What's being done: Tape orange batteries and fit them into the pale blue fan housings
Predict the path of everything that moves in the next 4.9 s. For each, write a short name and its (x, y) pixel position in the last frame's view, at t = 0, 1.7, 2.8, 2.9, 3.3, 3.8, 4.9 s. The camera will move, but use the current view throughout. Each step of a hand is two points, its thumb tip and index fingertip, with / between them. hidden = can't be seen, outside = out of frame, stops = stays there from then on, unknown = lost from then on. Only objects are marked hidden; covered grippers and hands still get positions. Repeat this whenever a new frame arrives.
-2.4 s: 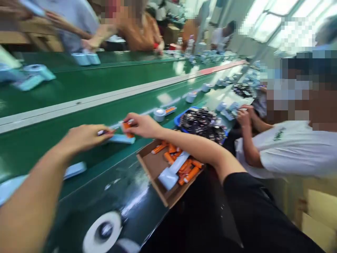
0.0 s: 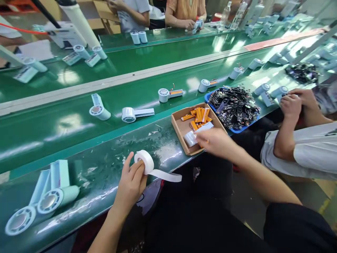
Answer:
white tape roll: (144, 162) (180, 179) (145, 161) (140, 159) stops
pale blue fan housing: (134, 114) (134, 114) (134, 114) (134, 114) (161, 100) (166, 100) (166, 92)
orange battery: hidden (192, 170) (245, 140) (230, 151) (238, 147) (172, 87) hidden
left hand: (145, 170)/(149, 166) (174, 186)/(183, 183) (153, 171)/(154, 165) (148, 136)/(149, 135) (162, 103)/(160, 96) (162, 103)/(163, 102) (168, 89)/(166, 91)
right hand: (194, 143)/(196, 143) (201, 183)/(206, 181) (245, 139)/(248, 129) (230, 151)/(238, 138) (237, 149)/(247, 140) (173, 92)/(174, 84) (169, 99)/(168, 98)

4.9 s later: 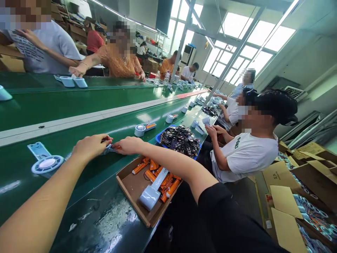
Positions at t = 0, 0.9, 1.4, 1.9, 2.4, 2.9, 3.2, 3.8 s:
pale blue fan housing: (109, 148) (131, 148) stops
pale blue fan housing: (45, 160) (45, 160) (79, 156) (102, 201) stops
orange battery: hidden hidden hidden hidden hidden hidden (140, 175) (151, 231)
left hand: (113, 141)/(110, 142) (112, 135)/(105, 129) (91, 166)/(76, 159) (86, 252)/(73, 231) outside outside outside outside
right hand: (115, 152)/(113, 150) (147, 146)/(143, 146) (197, 217)/(192, 218) (198, 226)/(194, 225) outside (146, 182)/(143, 181) (139, 172)/(142, 171) (160, 230)/(151, 224)

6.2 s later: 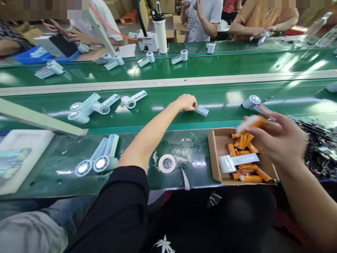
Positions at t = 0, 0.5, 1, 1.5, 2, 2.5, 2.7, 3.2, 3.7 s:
pale blue fan housing: (200, 110) (204, 111) (204, 108) (203, 102) (203, 102) (203, 102) (203, 102) hidden hidden
pale blue fan housing: (236, 162) (236, 162) (236, 162) (243, 157) (213, 225) (214, 219) (213, 218) (223, 220) (208, 251)
orange battery: hidden hidden hidden hidden hidden (233, 222) (228, 217) (237, 223) (221, 234)
left hand: (193, 111)/(195, 109) (200, 102)/(200, 102) (204, 100)/(204, 99) (236, 174)/(247, 158) (214, 227)/(221, 219) (217, 221)/(222, 214) (213, 218)/(220, 210) (218, 230)/(223, 209) (225, 209)/(222, 234)

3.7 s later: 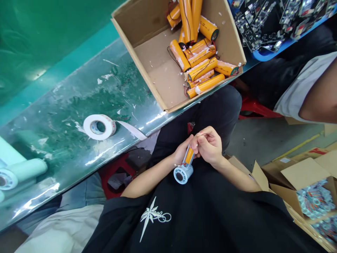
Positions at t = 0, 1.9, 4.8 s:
pale blue fan housing: (184, 169) (187, 156) (8, 150)
orange battery: (190, 155) (198, 139) hidden
left hand: (193, 132)/(195, 151) (190, 132)/(190, 136) (109, 142)/(108, 133)
right hand: (199, 138)/(199, 137) (224, 149)/(228, 150) unknown

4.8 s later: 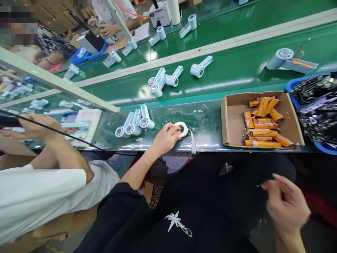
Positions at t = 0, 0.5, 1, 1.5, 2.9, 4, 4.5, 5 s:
white tape roll: (181, 129) (164, 127) (193, 134) (209, 152) (243, 220) (177, 131) stops
orange battery: hidden hidden hidden (259, 144) (298, 151) (225, 170) (233, 173) (240, 177)
pale blue fan housing: (174, 77) (174, 77) (174, 77) (174, 77) (174, 77) (174, 77) (174, 77) (193, 69)
left hand: (180, 140)/(183, 135) (166, 131)/(169, 128) (191, 139)/(197, 140) (204, 155)/(209, 156) (228, 205)/(233, 206) (229, 161)/(229, 164) (238, 175)/(237, 178) (243, 67)/(245, 55)

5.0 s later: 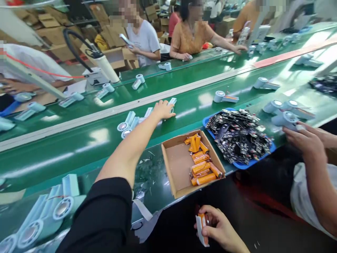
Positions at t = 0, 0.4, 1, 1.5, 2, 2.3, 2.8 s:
orange battery: (203, 229) (200, 228) (199, 230) (198, 230) (194, 230) (192, 232) (190, 231)
pale blue fan housing: (171, 106) (161, 116) (163, 116) (166, 114) (143, 159) (147, 166) (147, 166)
pale blue fan housing: (142, 121) (147, 117) (151, 112) (159, 113) (137, 153) (137, 157) (137, 157)
left hand: (174, 114)/(173, 105) (163, 118)/(161, 114) (151, 121)/(154, 112) (166, 124)/(164, 114) (140, 176)/(140, 159) (147, 154)/(143, 140) (148, 135)/(147, 123)
right hand: (200, 231)/(197, 216) (197, 229)/(194, 213) (195, 230)/(192, 215) (194, 231)/(192, 214) (190, 231)/(187, 215) (187, 233)/(187, 217) (185, 234)/(185, 216)

